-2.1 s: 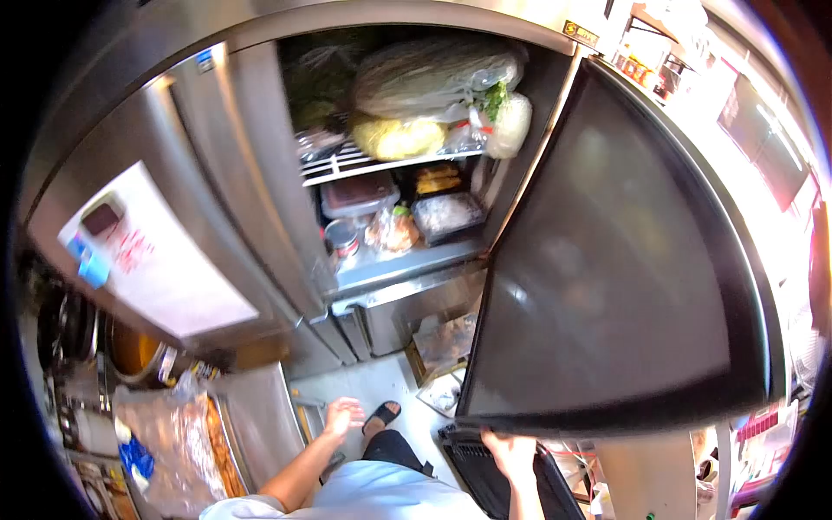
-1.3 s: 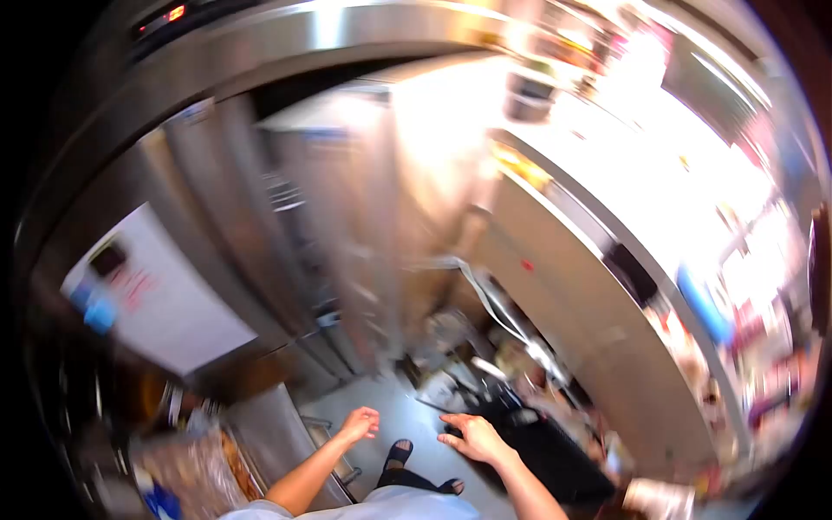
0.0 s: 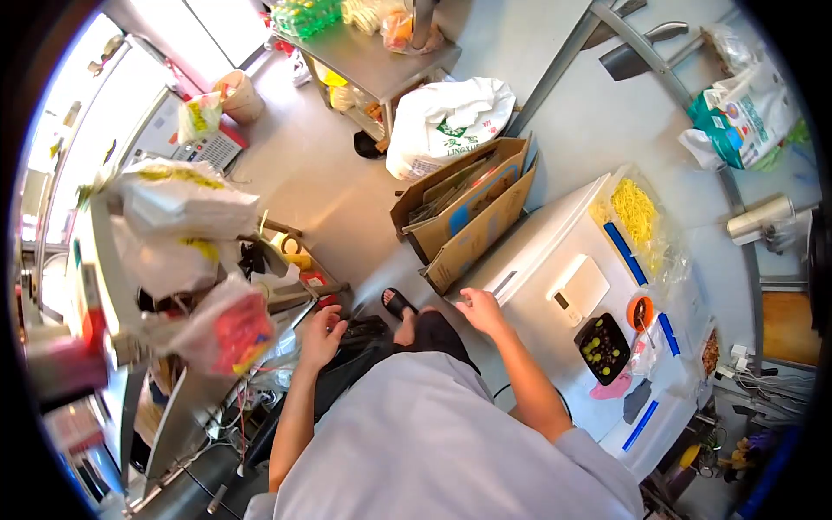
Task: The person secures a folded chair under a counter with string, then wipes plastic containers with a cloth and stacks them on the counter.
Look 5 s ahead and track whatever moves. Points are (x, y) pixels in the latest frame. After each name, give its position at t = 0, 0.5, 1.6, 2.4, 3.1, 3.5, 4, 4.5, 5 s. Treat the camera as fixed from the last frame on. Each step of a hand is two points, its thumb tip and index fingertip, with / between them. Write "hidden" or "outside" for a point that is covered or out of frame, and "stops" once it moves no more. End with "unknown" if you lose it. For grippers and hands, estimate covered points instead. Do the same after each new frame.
black folded chair: (341, 364) (341, 364) (320, 382) (300, 402) (283, 423) (284, 429) (282, 427) (284, 431) (289, 426)
broom and white long-handled dustpan set: (223, 485) (223, 485) (223, 485) (223, 485) (223, 485) (223, 485) (231, 463) (238, 471) (250, 483)
left hand: (344, 324)/(338, 309) (323, 373)/(320, 369) (246, 447)/(255, 441) (233, 469)/(243, 471) (343, 499)/(345, 498) (251, 506)/(243, 505) (227, 465)/(225, 460) (237, 476)/(235, 472) (258, 495)/(254, 489)
right hand: (458, 305)/(463, 295) (457, 271)/(458, 272) (295, 410)/(290, 390) (290, 430)/(281, 421) (259, 461)/(244, 454) (256, 465)/(247, 462) (255, 459)/(246, 454) (256, 455)/(249, 451) (267, 445)/(259, 438)

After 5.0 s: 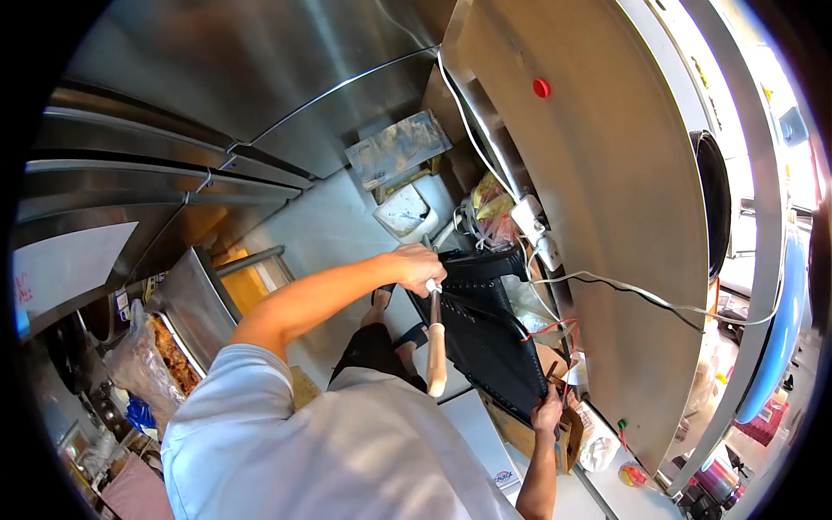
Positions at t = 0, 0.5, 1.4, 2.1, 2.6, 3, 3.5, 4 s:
black folded chair: (484, 331) (480, 338) (517, 348) (532, 364) (531, 362) (520, 352) (501, 348) (492, 353)
red plastic string: (549, 328) (549, 328) (549, 328) (549, 328) (549, 328) (556, 332) (535, 330) (526, 332)
broom and white long-handled dustpan set: (426, 253) (380, 296) (319, 216) (352, 208) (416, 197) stops
left hand: (423, 294)/(431, 283) (374, 323)/(383, 313) (298, 211)/(299, 191) (320, 207)/(294, 180) (519, 326)/(526, 304) (516, 334)/(520, 323) (505, 335)/(510, 323) (497, 332)/(492, 334)
right hand: (543, 402)/(547, 386) (539, 405)/(545, 391) (538, 400)/(545, 384) (525, 393)/(533, 382) (549, 375)/(548, 373) (566, 333)/(575, 327) (567, 330)/(568, 330) (573, 324)/(575, 324)

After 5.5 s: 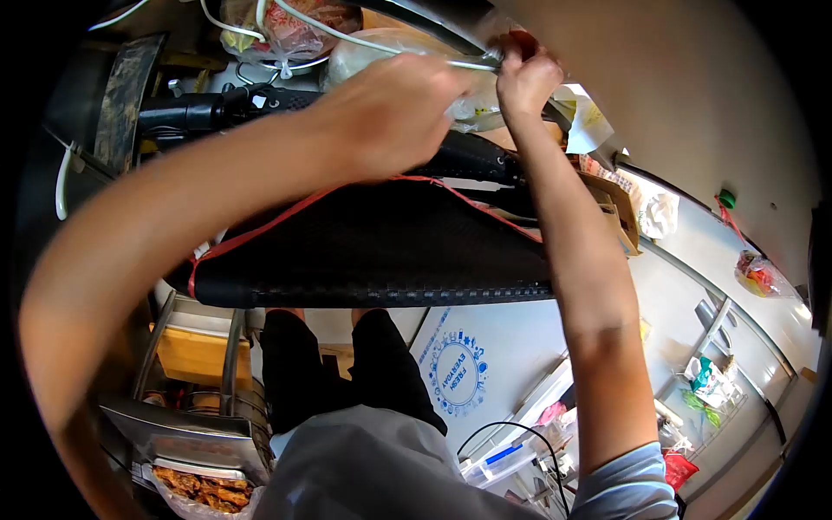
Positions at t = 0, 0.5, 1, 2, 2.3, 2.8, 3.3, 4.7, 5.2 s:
clear plastic bag with white contents: (429, 84) (461, 97) (453, 94) (464, 89) (468, 92) (462, 95) stops
left hand: (441, 115)/(458, 89) (503, 48)/(498, 44) (487, 80)/(462, 72) (483, 56)/(461, 58) (498, 51)/(514, 28) (505, 50)/(509, 27) (502, 46)/(507, 28) (503, 44)/(496, 37) (511, 42)/(508, 36)
right hand: (511, 37)/(512, 36) (514, 36)/(515, 35) (521, 36)/(525, 39) (514, 40)/(523, 33) (523, 28)/(528, 28) (519, 28)/(523, 25) (524, 36)/(528, 36) stops

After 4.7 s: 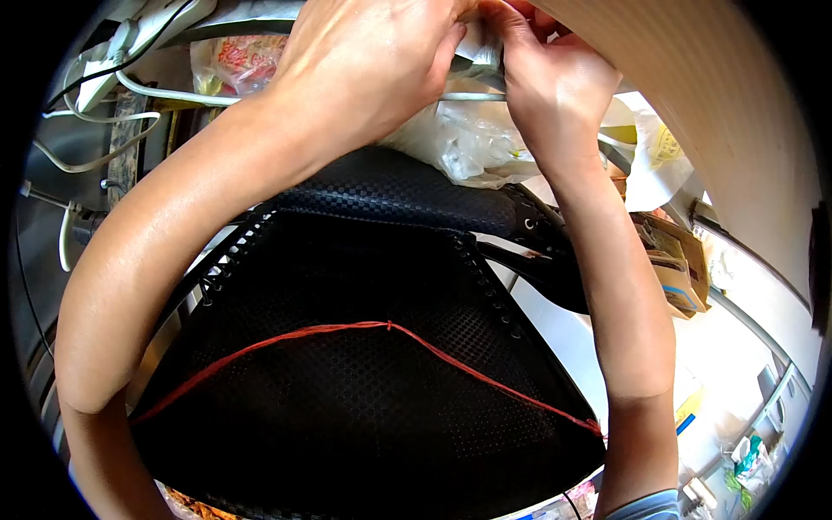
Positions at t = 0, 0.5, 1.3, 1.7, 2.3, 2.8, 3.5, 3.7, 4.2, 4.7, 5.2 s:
clear plastic bag with white contents: (462, 127) (455, 131) (464, 123) (454, 124) (455, 122) (456, 118) (441, 122) (432, 125) (436, 122) (444, 119) (456, 115)
left hand: (449, 24)/(441, 16) (458, 12)/(457, 5) (451, 23)/(448, 10) (451, 13)/outside (461, 11)/(476, 2) (440, 18)/(467, 7) (447, 6)/(452, 5) (438, 16)/(446, 14) (437, 14)/(445, 13) (451, 6)/(465, 5) (452, 17)/(459, 5)
right hand: outside outside (494, 10)/outside (495, 5)/(504, 1) (485, 14)/(500, 6) (484, 12)/(498, 11) outside outside/(495, 8) (495, 3)/(499, 5) outside/(510, 3) (503, 18)/(515, 10)

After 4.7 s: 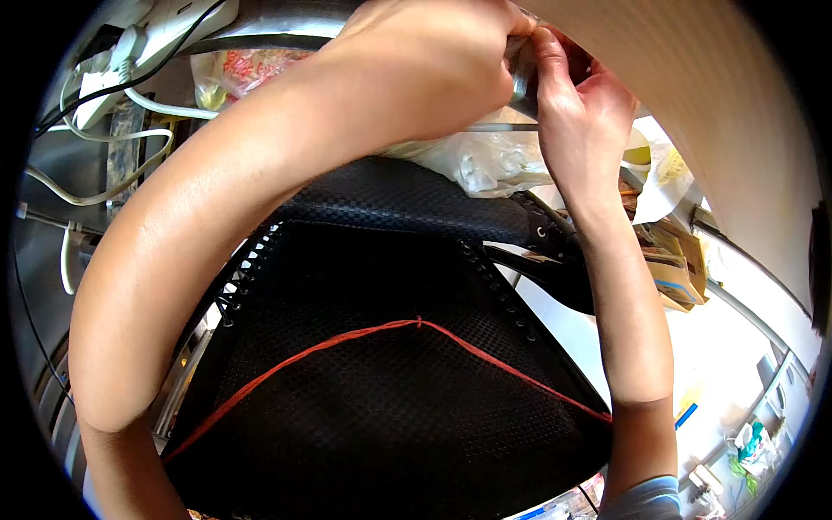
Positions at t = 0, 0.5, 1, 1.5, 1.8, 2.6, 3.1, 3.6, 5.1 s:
red plastic string: (419, 322) (419, 322) (419, 322) (419, 322) (419, 322) (419, 322) (419, 322) (419, 322) (540, 64)
clear plastic bag with white contents: (487, 151) (494, 147) (493, 143) (492, 145) (495, 151) (501, 149) (498, 150) (462, 170) (462, 170)
left hand: (504, 42)/(512, 38) (504, 54)/(508, 39) (463, 90)/(493, 40) (435, 113)/(487, 56) (481, 66)/(518, 16) (496, 90)/(507, 22) (499, 88)/(509, 27) (368, 170)/(386, 130) (494, 44)/(460, 39)
right hand: (545, 33)/(546, 33) (542, 51)/(552, 42) (555, 44)/(560, 32) (552, 33)/(562, 10) (565, 47)/(567, 35) (559, 35)/(567, 17) (555, 33)/(557, 15) (571, 146)/(576, 89) (587, 95)/(574, 105)

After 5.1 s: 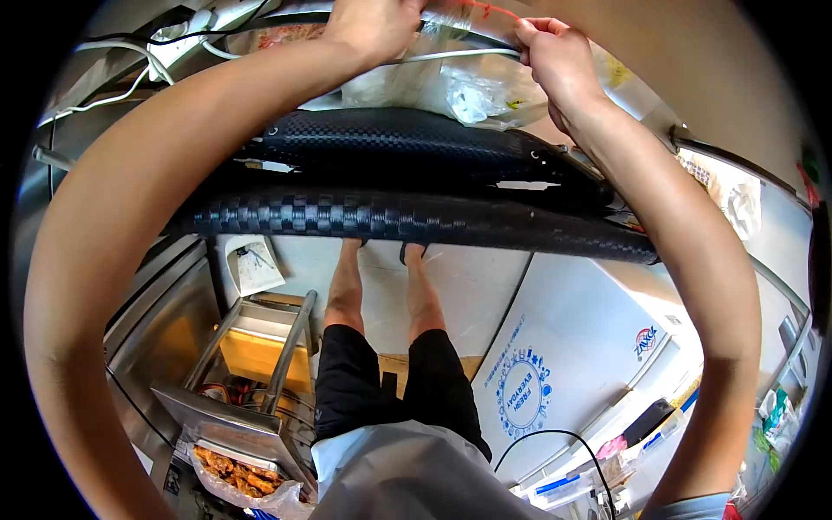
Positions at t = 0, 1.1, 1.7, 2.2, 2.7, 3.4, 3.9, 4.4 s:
red plastic string: (484, 9) (452, 16) (415, 7) (466, 21) (464, 42) (458, 77) (426, 94) (380, 84)
white power cable: (455, 53) (455, 53) (455, 53) (455, 53) (471, 45) (511, 61) (500, 66) (479, 57)
left hand: outside (403, 24)/(400, 22) (358, 36)/(356, 44) (465, 35)/(462, 20) (466, 62)/(451, 61) (407, 69)/(398, 75) (374, 90)/(371, 98) (314, 56)/(285, 74)
right hand: (515, 20)/(512, 31) (476, 24)/(491, 6) (464, 12)/(477, 17) (468, 21)/(477, 24) (488, 44)/(493, 34) (586, 135)/(582, 143) (537, 120)/(538, 120) (518, 140)/(522, 143)

